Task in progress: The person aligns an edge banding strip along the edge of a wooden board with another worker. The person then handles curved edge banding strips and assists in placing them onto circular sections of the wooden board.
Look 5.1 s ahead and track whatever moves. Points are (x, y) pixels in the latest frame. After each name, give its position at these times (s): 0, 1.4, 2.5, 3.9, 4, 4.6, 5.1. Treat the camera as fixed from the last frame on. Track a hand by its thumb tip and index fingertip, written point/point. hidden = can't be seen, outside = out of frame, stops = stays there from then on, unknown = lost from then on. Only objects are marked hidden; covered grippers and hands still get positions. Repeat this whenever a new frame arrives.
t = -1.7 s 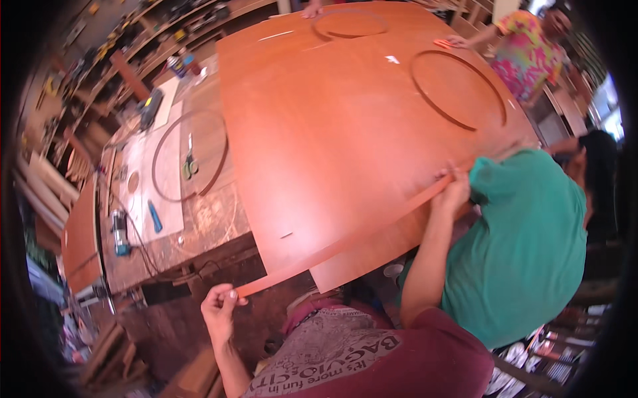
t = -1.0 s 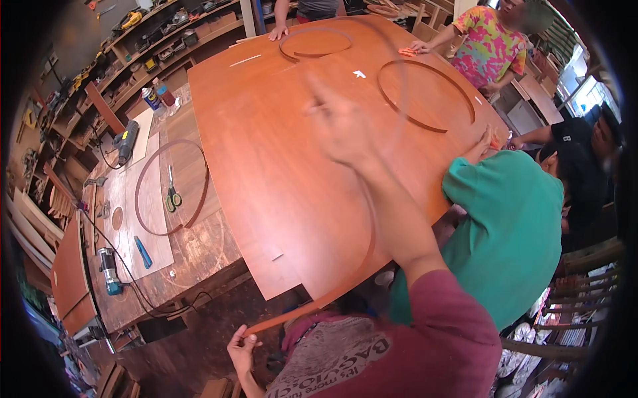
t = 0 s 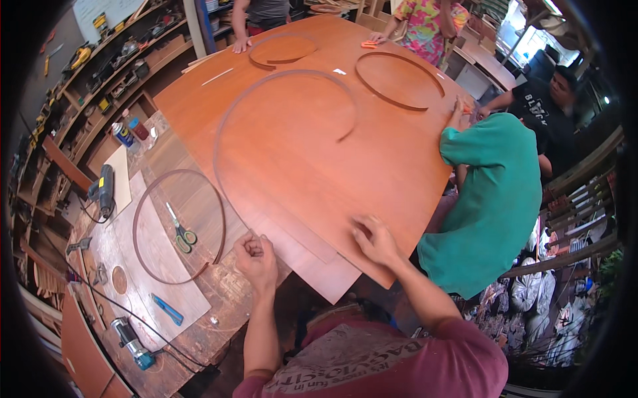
long brown edge banding strip: (227, 111) (243, 151) stops
left hand: (263, 236)/(252, 231) (252, 301)/(237, 296) (245, 288)/(236, 282) stops
right hand: (356, 229)/(355, 218) (373, 302)/(374, 301) unknown

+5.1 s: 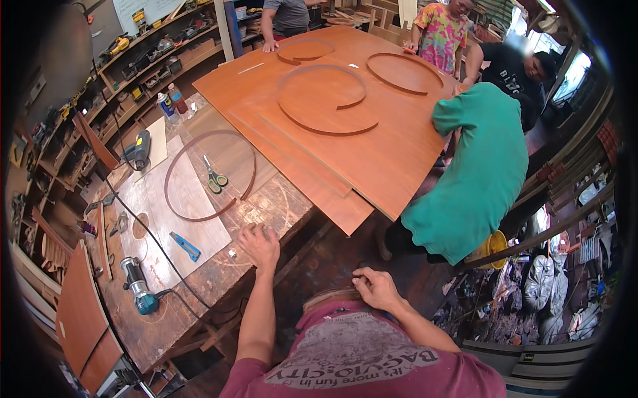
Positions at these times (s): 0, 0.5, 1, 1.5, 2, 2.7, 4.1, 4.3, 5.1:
right hand: (357, 279)/(357, 273) (364, 270)/(365, 264) (374, 264)/(375, 258) (379, 260)/(380, 254) (377, 262)/(378, 257) (377, 264)/(377, 258) (383, 260)/(384, 254) stops

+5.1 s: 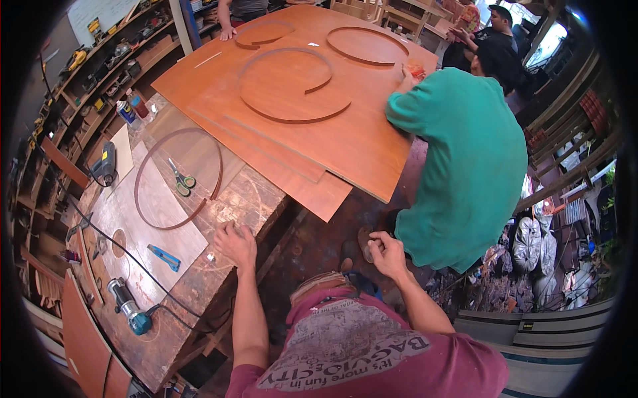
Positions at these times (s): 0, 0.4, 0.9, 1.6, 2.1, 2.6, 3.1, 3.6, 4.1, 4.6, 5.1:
left hand: (242, 224)/(231, 220) (244, 222)/(233, 219) (244, 222)/(234, 220) (245, 221)/(235, 217) (245, 222)/(235, 219) (243, 221)/(234, 218) (242, 224)/(231, 222) (245, 219)/(234, 217) (247, 220)/(240, 219) (242, 220)/(240, 222) (263, 257)/(258, 248)
right hand: (372, 240)/(373, 235) (377, 233)/(380, 225) (378, 227)/(388, 213) (368, 235)/(374, 221) (369, 238)/(374, 225) (371, 238)/(377, 226) (376, 240)/(382, 228) (379, 234)/(383, 222) (382, 238)/(386, 229) (387, 241)/(389, 234) (404, 262)/(407, 257)

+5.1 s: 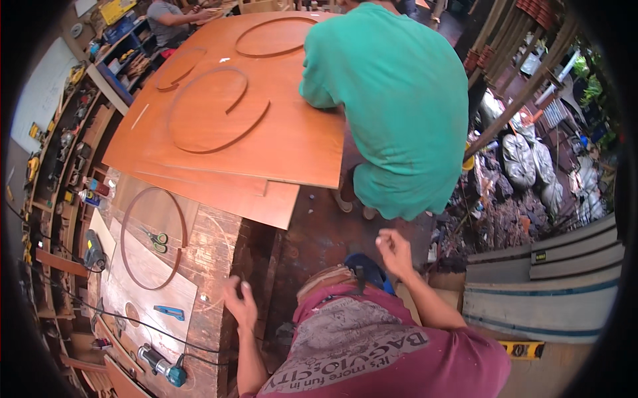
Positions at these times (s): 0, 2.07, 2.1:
left hand: (244, 283)/(238, 277) (360, 214)/(337, 202) (358, 212)/(337, 200)
right hand: (379, 239)/(381, 232) (382, 210)/(374, 193) (381, 209)/(373, 192)

